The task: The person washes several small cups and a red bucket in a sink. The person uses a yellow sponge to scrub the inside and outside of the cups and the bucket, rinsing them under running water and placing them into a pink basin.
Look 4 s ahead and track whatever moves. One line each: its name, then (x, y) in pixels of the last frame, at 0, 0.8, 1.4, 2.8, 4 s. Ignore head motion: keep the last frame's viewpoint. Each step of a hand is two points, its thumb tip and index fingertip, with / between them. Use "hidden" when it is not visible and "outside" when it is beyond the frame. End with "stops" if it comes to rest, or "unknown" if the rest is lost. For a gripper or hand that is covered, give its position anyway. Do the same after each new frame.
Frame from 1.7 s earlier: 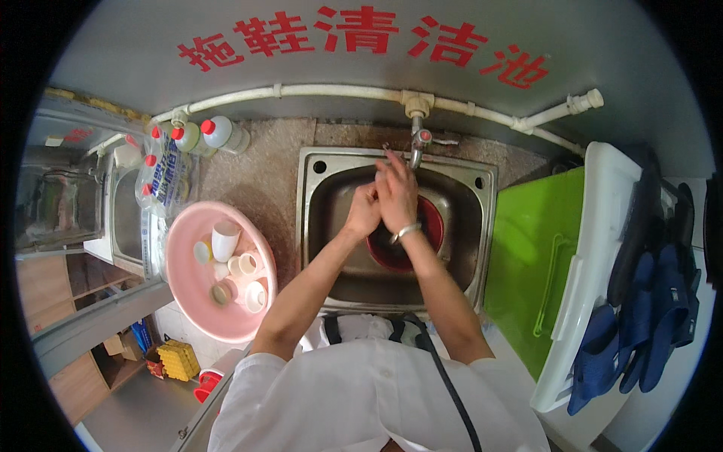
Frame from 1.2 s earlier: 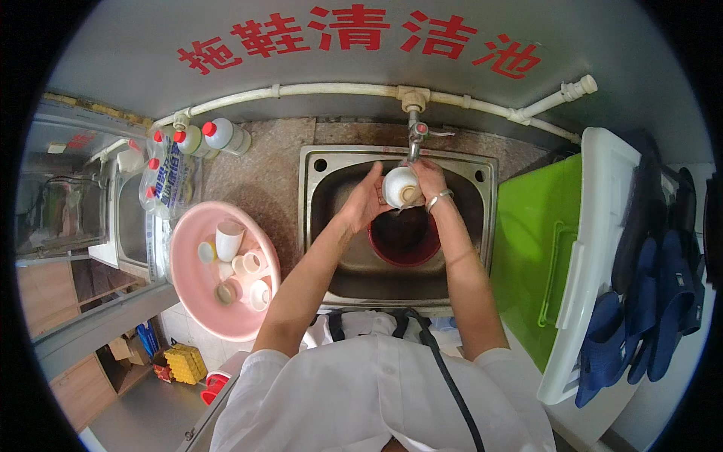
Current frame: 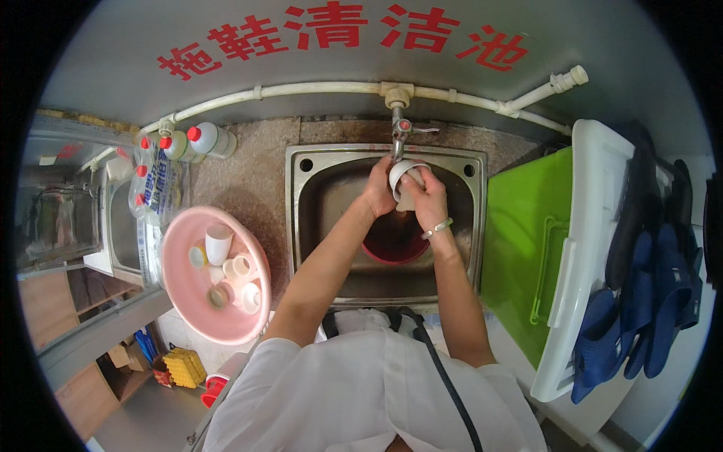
white ceramic tea cup: (407, 177) (386, 175) (383, 182) (381, 175) (217, 295)
yellowish-brown scouring sponge: (409, 191) (393, 176) hidden (419, 169) hidden
left hand: (393, 153)/(417, 161) (380, 153)/(401, 161) (377, 157)/(394, 170) (366, 153)/(379, 158) (226, 304)/(223, 300)
right hand: (409, 175)/(409, 169) (398, 167)/(401, 159) (386, 173)/(387, 155) (417, 154)/(420, 157) (404, 216)/(403, 213)

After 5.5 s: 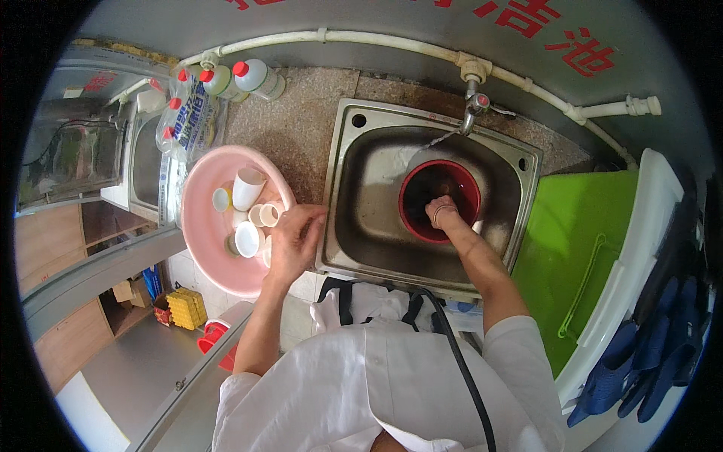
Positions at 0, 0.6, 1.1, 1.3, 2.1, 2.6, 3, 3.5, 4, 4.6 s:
small white ceramic lid: hidden hidden hidden (458, 187) (434, 140) (439, 140) (439, 156) (441, 150) (451, 147) (442, 127)
yellowish-brown scouring sponge: hidden hidden hidden hidden (436, 161) (445, 156) (452, 152) hidden hidden hidden
left hand: (318, 220)/(322, 212) (336, 222)/(339, 216) (365, 205)/(367, 200) (403, 191)/(405, 176) (439, 152)/(446, 142) (438, 132)/(453, 135) (431, 122)/(454, 142) (439, 116)/(457, 137) (447, 125)/(455, 144) (433, 141)/(433, 140)
right hand: (438, 221)/(436, 215) (441, 203)/(442, 202) (441, 192)/(442, 191) (469, 186)/(470, 185) (450, 150)/(446, 128) (446, 151)/(450, 133) (450, 154)/(448, 147) (448, 142)/(452, 136) (450, 162)/(458, 152) (436, 141)/(439, 128)

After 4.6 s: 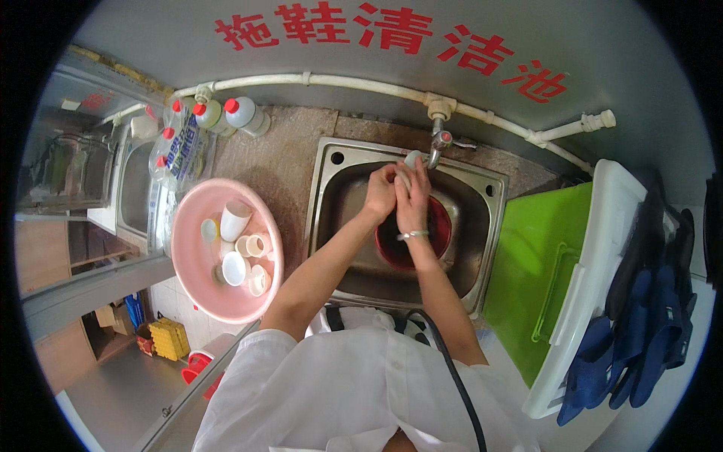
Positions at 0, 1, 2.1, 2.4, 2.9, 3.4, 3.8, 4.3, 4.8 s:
small white ceramic lid: (413, 162) (409, 189) (210, 246) (212, 247) stops
small white ceramic lid: hidden hidden hidden (411, 222) (420, 172) (408, 181) (418, 181) (413, 175) (425, 173)
yellowish-brown scouring sponge: hidden hidden hidden hidden (429, 198) (430, 190) (431, 183) (424, 189) (418, 195)
left hand: (405, 175)/(405, 174) (390, 202)/(388, 196) (218, 255)/(212, 249) (212, 252)/(201, 241) (411, 194)/(412, 170) (411, 182)/(414, 183) (407, 163)/(419, 172) (410, 155)/(429, 167) (422, 153)/(434, 169)
right hand: (407, 174)/(411, 163) (425, 174)/(423, 171) (415, 219)/(414, 211) (415, 226)/(418, 218) (427, 179)/(426, 175) (421, 167)/(418, 157) (424, 177)/(427, 167) (414, 183)/(419, 175) (418, 189)/(420, 184)

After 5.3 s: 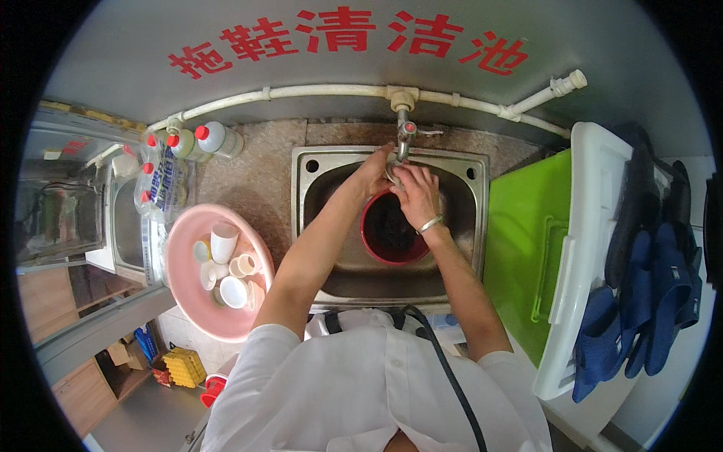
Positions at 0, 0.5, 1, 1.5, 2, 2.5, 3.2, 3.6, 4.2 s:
small white ceramic lid: (393, 168) (386, 164) (381, 174) (388, 162) (389, 164) (237, 230) (235, 282) (234, 287) (235, 292)
red bucket: (398, 228) (398, 228) (398, 228) (398, 228) (398, 228) (398, 225) (395, 228) (405, 211) (381, 196)
yellowish-brown scouring sponge: (396, 176) (415, 166) (394, 158) (410, 177) (409, 173) hidden hidden hidden hidden
left hand: (391, 144)/(407, 156) (382, 165)/(386, 162) (377, 174)/(382, 172) (380, 163)/(389, 159) (383, 158)/(389, 158) (239, 243)/(235, 235) (244, 294)/(243, 289) (244, 298)/(239, 290) (359, 215)/(342, 189)
right hand: (397, 185)/(398, 168) (411, 161)/(410, 157) (396, 161)/(389, 151) (412, 171)/(412, 161) (406, 163)/(405, 160) (381, 260)/(384, 248) (438, 224)/(429, 216) (460, 215)/(443, 202) (378, 242)/(374, 233)

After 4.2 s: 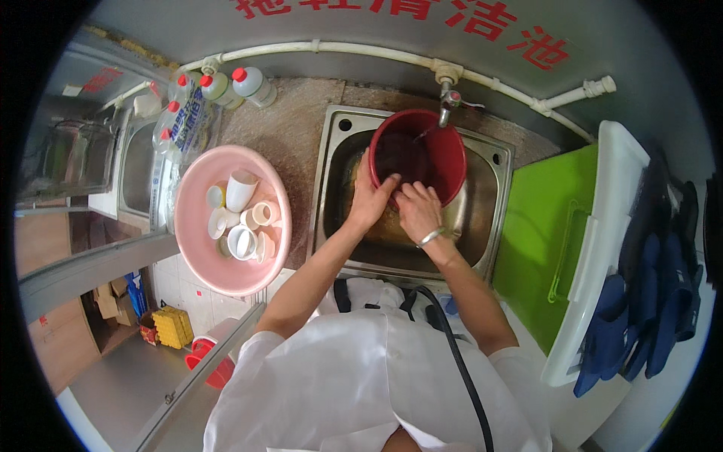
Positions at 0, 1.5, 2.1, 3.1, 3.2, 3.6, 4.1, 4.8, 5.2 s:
red bucket: (417, 159) (423, 171) (416, 170) (412, 177) (413, 178) (417, 177) stops
left hand: (388, 178)/(374, 152) (396, 160)/(406, 148) (390, 158)/(401, 146) (386, 165)/(392, 155) (390, 164)/(397, 155) (394, 161)/(400, 154) (396, 159)/(404, 150) (389, 199)/(391, 176) (387, 174)/(397, 159)
right hand: (402, 209)/(399, 200) (403, 171)/(396, 169) (399, 172)/(400, 172) (399, 206)/(397, 205) (389, 198)/(387, 198) (387, 181)/(387, 182) (382, 178)/(381, 174) (404, 185)/(407, 182) (397, 186)/(399, 188)

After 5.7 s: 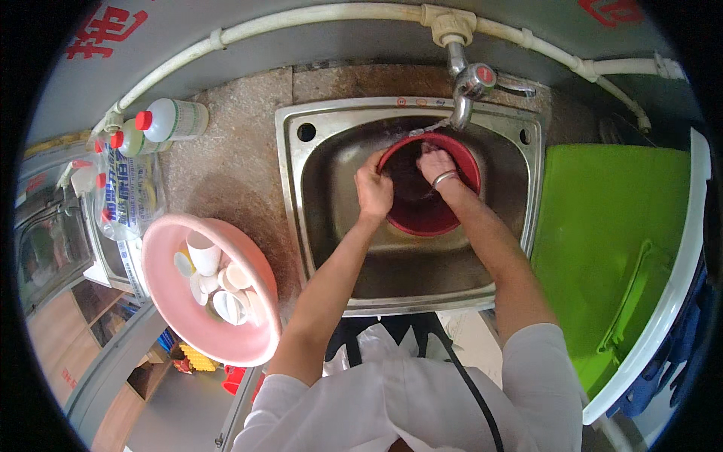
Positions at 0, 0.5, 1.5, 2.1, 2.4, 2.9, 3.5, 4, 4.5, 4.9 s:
red bucket: (428, 184) (429, 184) (392, 195) (407, 201) (435, 171) (440, 175) (418, 156) (421, 168) (410, 196) (425, 181)
yellowish-brown scouring sponge: (428, 149) (427, 140) (420, 109) (457, 129) (507, 173) (441, 41) (439, 33) stops
left hand: (381, 175)/(391, 152) (382, 169)/(393, 148) (348, 202)/(344, 178) (374, 174)/(381, 155) (445, 118)/(431, 112) (416, 131)/(420, 119) (366, 160)/(358, 145) (374, 190)/(371, 168) (343, 209)/(328, 186) (330, 197)/(335, 181)
right hand: (417, 160)/(423, 162) (420, 176)/(425, 166) (418, 93)/(411, 86) (464, 118)/(460, 122) (515, 164)/(517, 162) (448, 17)/(461, 15) (479, 191)/(484, 174) (484, 209)/(469, 212) (456, 210)/(450, 198) (493, 196)/(479, 178)

